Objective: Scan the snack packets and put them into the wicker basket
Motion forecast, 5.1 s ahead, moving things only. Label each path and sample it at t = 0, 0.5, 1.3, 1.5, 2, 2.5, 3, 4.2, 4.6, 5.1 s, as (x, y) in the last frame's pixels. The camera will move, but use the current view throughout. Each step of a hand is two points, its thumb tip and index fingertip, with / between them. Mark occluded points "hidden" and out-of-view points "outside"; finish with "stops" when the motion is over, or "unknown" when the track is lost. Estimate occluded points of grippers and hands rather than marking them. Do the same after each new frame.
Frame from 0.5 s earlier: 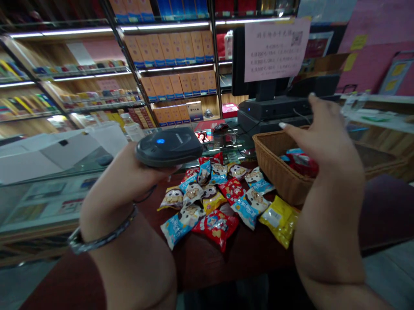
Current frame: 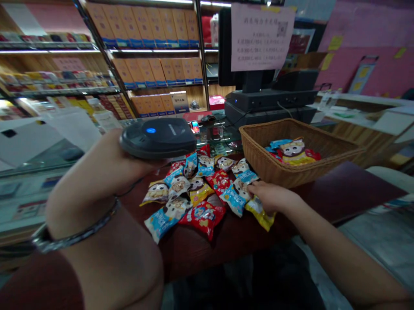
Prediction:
dark gray barcode scanner: (158, 139) (150, 137) (158, 142) (151, 137) (145, 136) (152, 137) (149, 136) (154, 142) stops
yellow snack packet: (260, 210) (216, 170) (216, 134) (244, 106) (295, 149) stops
yellow snack packet: (224, 163) (224, 163) (224, 163) (224, 163) (224, 163) (221, 161) (223, 159) (213, 127) (218, 132) (222, 127)
left hand: (166, 162)/(169, 148) (164, 159)/(169, 141) (169, 163)/(174, 152) (164, 160)/(168, 146) (159, 154)/(164, 136) (166, 155)/(168, 146) (163, 154)/(168, 136) (164, 163)/(170, 150) (162, 162)/(167, 151) (164, 163)/(168, 153)
right hand: (272, 215)/(251, 196) (213, 170)/(217, 164) (217, 120)/(212, 125) (247, 103)/(244, 97) (225, 156)/(224, 152) (221, 170)/(221, 167) (221, 157)/(222, 160) (219, 129)/(212, 127) (216, 131)/(214, 130) (219, 123)/(219, 122)

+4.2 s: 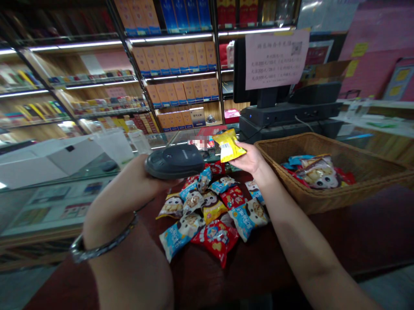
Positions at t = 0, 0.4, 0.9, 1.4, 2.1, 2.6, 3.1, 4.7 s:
yellow snack packet: (228, 146) (233, 150) (237, 144) (237, 141) (307, 165) stops
blue and white snack packet: (223, 184) (223, 184) (223, 184) (223, 184) (223, 184) (218, 179) (228, 157) (291, 164)
left hand: (182, 181)/(188, 168) (181, 180)/(185, 169) (182, 180)/(186, 170) (179, 175)/(183, 156) (181, 173)/(185, 158) (181, 175)/(185, 162) (181, 183)/(184, 173) (178, 177)/(180, 163)
right hand: (234, 145)/(227, 142) (231, 147)/(229, 145) (234, 139)/(234, 137) (235, 138)/(233, 134) (246, 152)/(240, 139) (221, 182)/(218, 178) (233, 146)/(225, 147) (237, 184)/(238, 179)

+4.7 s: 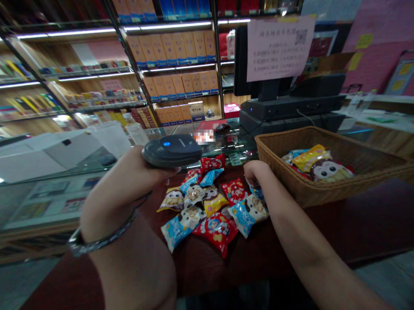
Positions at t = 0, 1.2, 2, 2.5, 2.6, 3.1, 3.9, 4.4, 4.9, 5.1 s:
dark gray barcode scanner: (172, 151) (172, 156) (166, 150) (153, 149) (151, 149) (154, 149) (156, 149) (158, 150) stops
blue and white snack packet: (255, 185) (236, 159) (278, 154) stops
blue and white snack packet: (210, 177) (210, 177) (210, 177) (208, 180) (210, 170) (221, 156) (227, 142) (236, 138) (234, 151) (232, 147)
left hand: (178, 170)/(180, 156) (182, 179)/(183, 167) (176, 170)/(182, 152) (169, 167)/(170, 153) (167, 168)/(166, 154) (170, 168)/(171, 150) (170, 169)/(171, 153) (171, 170)/(175, 152) stops
right hand: (237, 178)/(238, 172) (242, 150)/(242, 147) (242, 146)/(233, 138) (216, 179)/(209, 178) (217, 171)/(212, 169) (217, 159)/(221, 146) (236, 149)/(230, 141) (233, 138)/(232, 136) (236, 142)/(236, 138) (237, 141)/(238, 129)

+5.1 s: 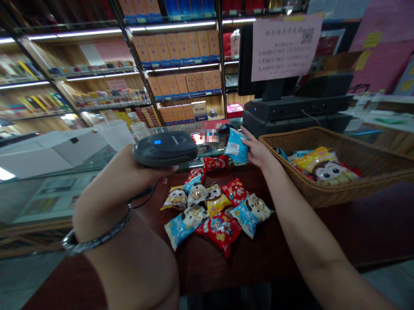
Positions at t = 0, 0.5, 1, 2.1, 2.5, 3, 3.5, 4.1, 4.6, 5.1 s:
blue and white snack packet: (236, 146) (236, 147) (239, 142) (293, 151) stops
red snack packet: (216, 163) (216, 163) (216, 163) (214, 163) (218, 169) (216, 176) (218, 178) (224, 166) (227, 155) (228, 151)
left hand: (177, 169)/(181, 149) (177, 172)/(182, 159) unknown
right hand: (241, 141)/(242, 129) (237, 147)/(234, 130) (239, 141)/(237, 125) (221, 168)/(216, 154) (221, 174)/(222, 171) (219, 175)/(224, 171) (217, 179)/(222, 177) (226, 167)/(218, 151) (229, 160)/(223, 140) (233, 156)/(225, 132)

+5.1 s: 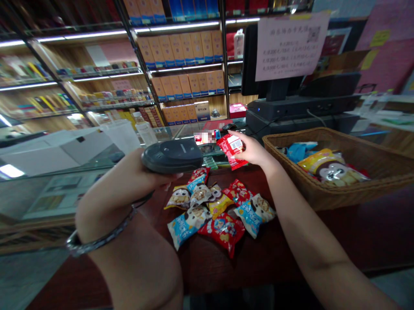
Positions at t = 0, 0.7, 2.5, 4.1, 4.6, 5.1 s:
red snack packet: (232, 151) (232, 153) (300, 150) stops
red snack packet: (238, 192) (238, 192) (236, 165) (315, 147) stops
blue and white snack packet: (254, 214) (254, 214) (254, 214) (254, 214) (249, 217) (231, 161)
right hand: (236, 157)/(229, 132) (237, 155)/(230, 132) (245, 158)/(240, 157) (243, 160)/(245, 153) (224, 209)/(226, 198) (234, 145)/(235, 144)

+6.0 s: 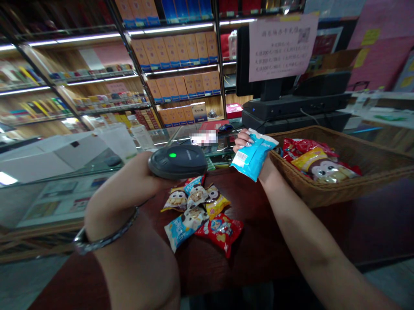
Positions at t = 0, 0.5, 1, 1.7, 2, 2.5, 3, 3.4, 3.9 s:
dark gray barcode scanner: (177, 162) (167, 157) (162, 156) (162, 157) (163, 156) (154, 145) (161, 149) (161, 149) (168, 153)
blue and white snack packet: (254, 155) (298, 105) (349, 161) stops
yellow snack packet: (216, 200) (216, 200) (216, 200) (220, 191) (220, 190) (225, 155) (226, 155) (223, 160) (221, 163)
left hand: (183, 182)/(191, 171) (177, 177)/(185, 161) (170, 176)/(177, 163) (172, 176)/(179, 158) (171, 176)/(178, 161) (169, 164)/(167, 153) (174, 167)/(167, 165) (173, 167)/(167, 165) (176, 171)/(178, 162)
right hand: (249, 129)/(246, 140) (303, 105)/(299, 103) (230, 156)/(231, 153) (226, 192)/(222, 184) (223, 206)/(213, 174) (227, 153)/(218, 155) (228, 151)/(222, 148) (223, 156)/(218, 146) (226, 165)/(217, 147)

